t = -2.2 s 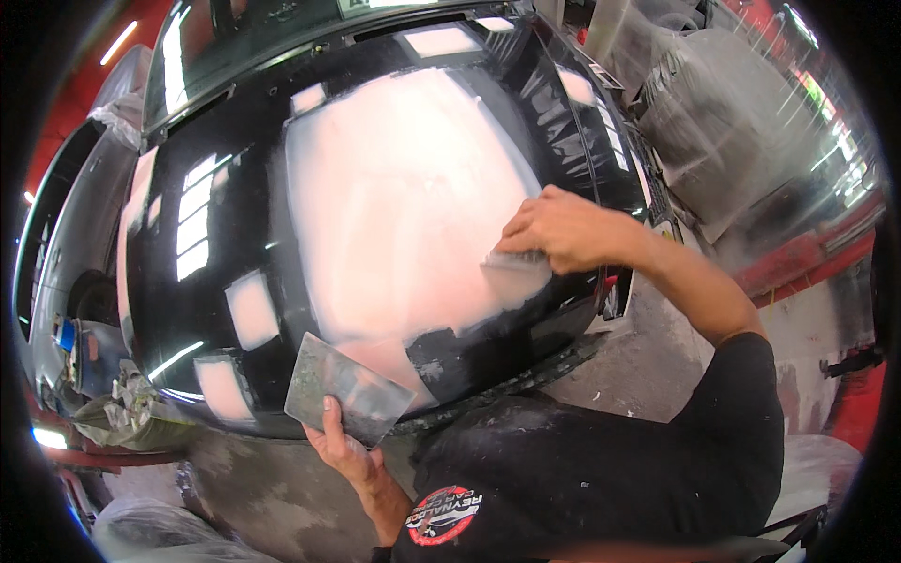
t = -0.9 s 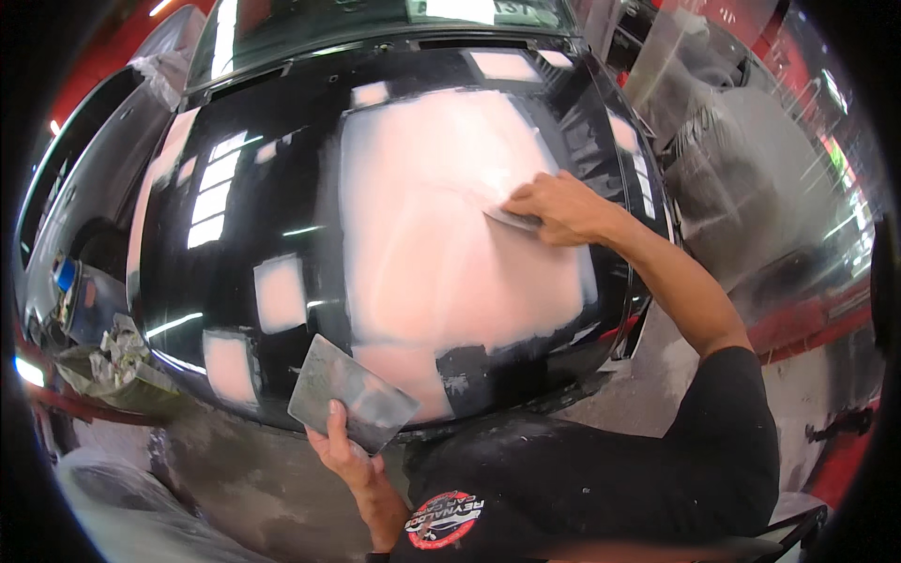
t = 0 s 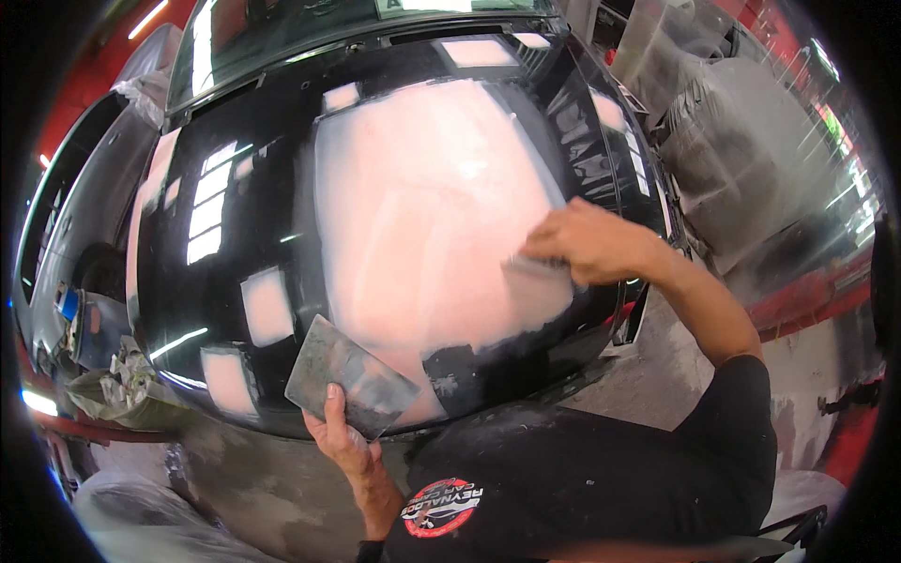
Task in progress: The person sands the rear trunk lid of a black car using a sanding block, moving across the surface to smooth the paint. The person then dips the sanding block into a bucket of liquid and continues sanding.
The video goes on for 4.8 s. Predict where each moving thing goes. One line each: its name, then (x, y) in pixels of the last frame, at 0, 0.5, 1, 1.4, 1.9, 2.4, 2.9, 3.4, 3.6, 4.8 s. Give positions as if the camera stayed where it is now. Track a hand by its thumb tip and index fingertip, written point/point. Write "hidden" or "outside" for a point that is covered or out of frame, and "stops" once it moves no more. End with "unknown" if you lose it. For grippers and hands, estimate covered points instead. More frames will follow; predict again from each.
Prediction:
dark metal filler spreader: (535, 263) (521, 244) (472, 230) (517, 309) (448, 360) (389, 457) (396, 494) (385, 530) (397, 544) outside
light metal filler spreader: (348, 379) (345, 378) (354, 373) (351, 369) (365, 412) (404, 497) (350, 552) (368, 549) (362, 553) outside
left hand: (331, 390)/(316, 367) (326, 387)/(312, 367) (334, 380)/(319, 358) (324, 377)/(318, 353) (343, 423)/(319, 383) (388, 497)/(377, 471) outside/(316, 552) (357, 555)/(342, 543) (355, 556)/(329, 542) outside
right hand: (563, 256)/(517, 235) (554, 241)/(511, 215) (504, 239)/(478, 217) (551, 316)/(518, 296) (459, 408)/(424, 421) (370, 466)/(355, 421) (403, 496)/(393, 475) (391, 543)/(378, 524) (398, 562)/(382, 546) outside

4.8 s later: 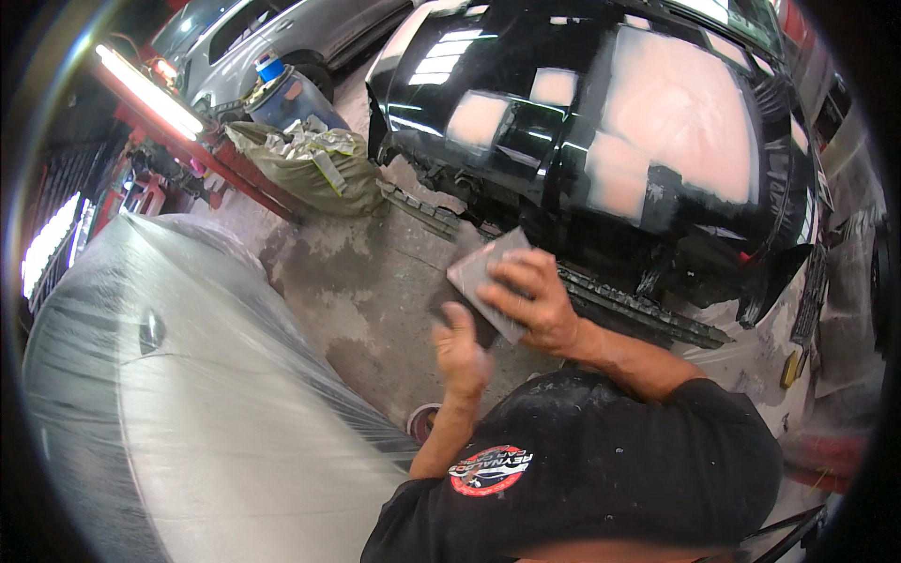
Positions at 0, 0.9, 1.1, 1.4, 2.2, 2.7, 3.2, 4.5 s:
dark metal filler spreader: (493, 279) (469, 342) (460, 316) (465, 272) (486, 325) (533, 241) (518, 345) (538, 310)
light metal filler spreader: (465, 303) (439, 284) (460, 268) (483, 336) (466, 283) (466, 298) (473, 286) (397, 406)
left hand: (452, 311)/(465, 284) (430, 297)/(453, 270) (420, 309)/(463, 273) (468, 311)/(475, 278) (427, 294)/(468, 261) (442, 289)/(443, 279) (462, 290)/(474, 285) (380, 408)/(375, 402)
right hand: (500, 313)/(481, 292) (496, 358)/(448, 342) (492, 339)/(451, 309) (477, 301)/(459, 259) (499, 348)/(482, 311) (544, 221)/(546, 210) (505, 321)/(504, 299) (543, 297)/(547, 281)

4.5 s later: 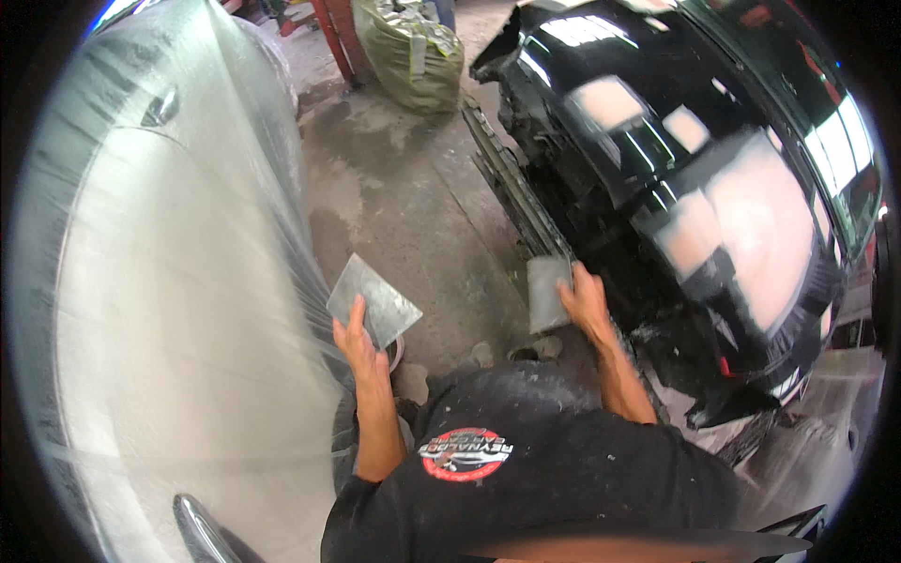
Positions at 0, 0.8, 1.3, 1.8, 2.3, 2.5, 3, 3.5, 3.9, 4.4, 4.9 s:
dark metal filler spreader: (550, 293) (586, 268) (568, 290) (561, 292) (535, 273) (564, 240) (510, 298) (514, 314) (598, 219) (499, 271) (590, 214)
light metal filler spreader: (373, 303) (504, 281) (512, 258) (459, 209) (509, 227) (526, 278) (519, 231) (540, 242) (532, 303) (507, 233) (534, 274)
left hand: (356, 297)/(352, 288) (485, 267)/(491, 259) (505, 243)/(471, 197) (451, 212)/(450, 191) (473, 233)/(507, 219) (525, 263)/(540, 267) (497, 236)/(521, 221) (497, 213)/(556, 223) (510, 270)/(518, 247) (463, 219)/(501, 223) (527, 257)/(526, 242)
right hand: (563, 286)/(573, 274) (578, 286)/(574, 267) (543, 313)/(538, 296) (562, 310)/(554, 279) (526, 308)/(529, 276) (565, 272)/(572, 233) (517, 326)/(503, 298) (526, 342)/(507, 302) (586, 233)/(593, 210) (496, 299)/(502, 258) (576, 225)/(595, 205)

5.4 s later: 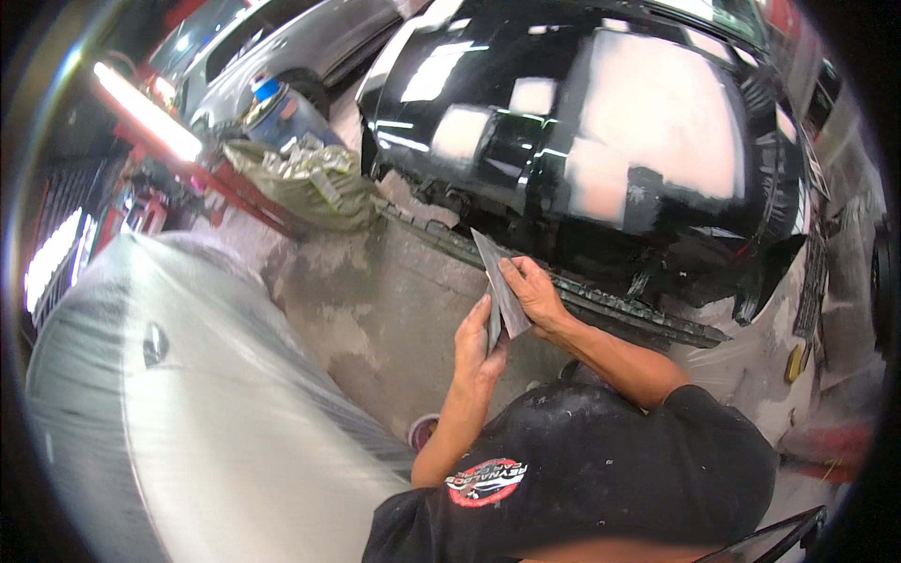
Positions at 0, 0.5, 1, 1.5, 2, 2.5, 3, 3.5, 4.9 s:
dark metal filler spreader: (501, 283) (563, 289) (520, 363) (552, 333) (473, 347) (516, 302) (588, 337) (623, 384) (610, 305)
light metal filler spreader: (493, 321) (450, 312) (388, 288) (410, 400) (469, 368) (500, 324) (550, 308) (533, 342) (576, 317)
left hand: (482, 298)/(491, 292) (434, 293)/(414, 261) (358, 291)/(334, 270) (399, 394)/(388, 393) (451, 353)/(460, 339) (491, 305)/(512, 292) (541, 298)/(543, 301) (534, 335)/(524, 340) (584, 326)/(579, 307)
right hand: (502, 264)/(498, 271) (565, 273)/(564, 251) (525, 355)/(516, 334) (545, 316)/(556, 303) (484, 362)/(473, 330) (509, 306)/(514, 277) (584, 314)/(567, 316) (609, 359)/(590, 353) (624, 325)/(606, 294)

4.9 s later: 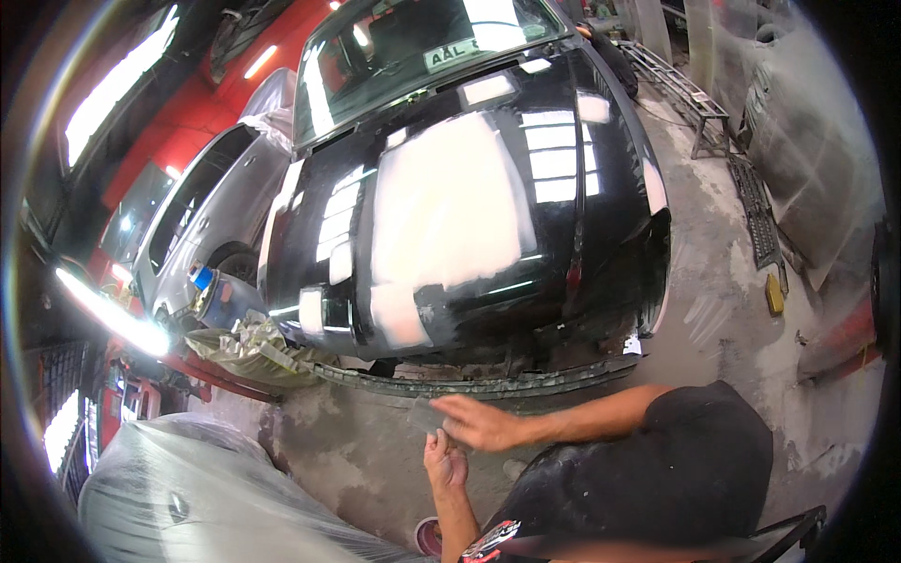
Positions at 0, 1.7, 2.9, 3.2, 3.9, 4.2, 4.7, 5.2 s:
dark metal filler spreader: (434, 415) (493, 399) (467, 419) (457, 399) (478, 423) (468, 389) (468, 416) (475, 430)
light metal filler spreader: (429, 426) (437, 451) (448, 414) (459, 416) (437, 405) (496, 416) (420, 441) (476, 534)
left hand: (438, 432)/(432, 417) (418, 453)/(415, 444) (438, 412)/(444, 402) (430, 418)/(456, 387) (434, 410)/(446, 407) (504, 430)/(471, 410) (414, 446)/(434, 439) (492, 524)/(489, 528)
right hand: (447, 428)/(434, 405) (491, 408)/(484, 395) (467, 408)/(453, 383) (464, 425)/(452, 397) (468, 415)/(464, 413) (476, 381)/(482, 396) (493, 427)/(483, 423) (509, 427)/(480, 428)

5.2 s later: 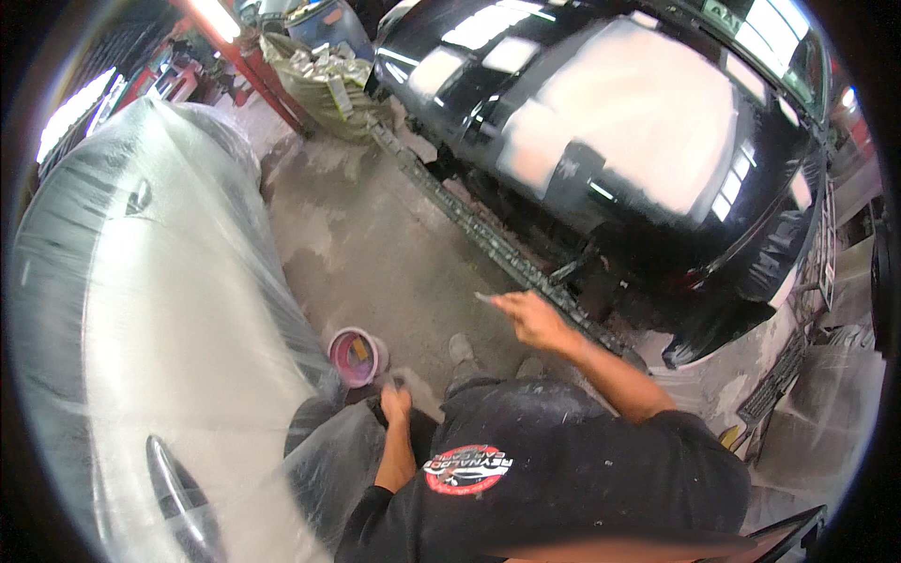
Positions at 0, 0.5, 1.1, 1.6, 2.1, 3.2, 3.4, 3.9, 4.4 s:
dark metal filler spreader: (490, 300) (462, 271) (430, 238) (342, 186) (319, 121) (351, 37) (369, 25) (374, 12) (379, 25)
light metal filler spreader: (396, 384) (390, 349) (357, 281) (322, 217) (324, 172) hidden hidden hidden hidden
left hand: (417, 386)/(410, 386) (375, 339)/(390, 337) (348, 272)/(358, 271) (309, 198)/(314, 203) (307, 163)/(318, 166) (344, 97)/(351, 100) (338, 101)/(341, 108) outside outside
right hand: (519, 323)/(497, 302) (570, 408)/(575, 403) (416, 223)/(435, 219) (332, 176)/(348, 191) (315, 123)/(324, 126) (350, 37)/(358, 37) (364, 26)/(374, 23) (371, 12)/(385, 11) (374, 24)/(388, 24)

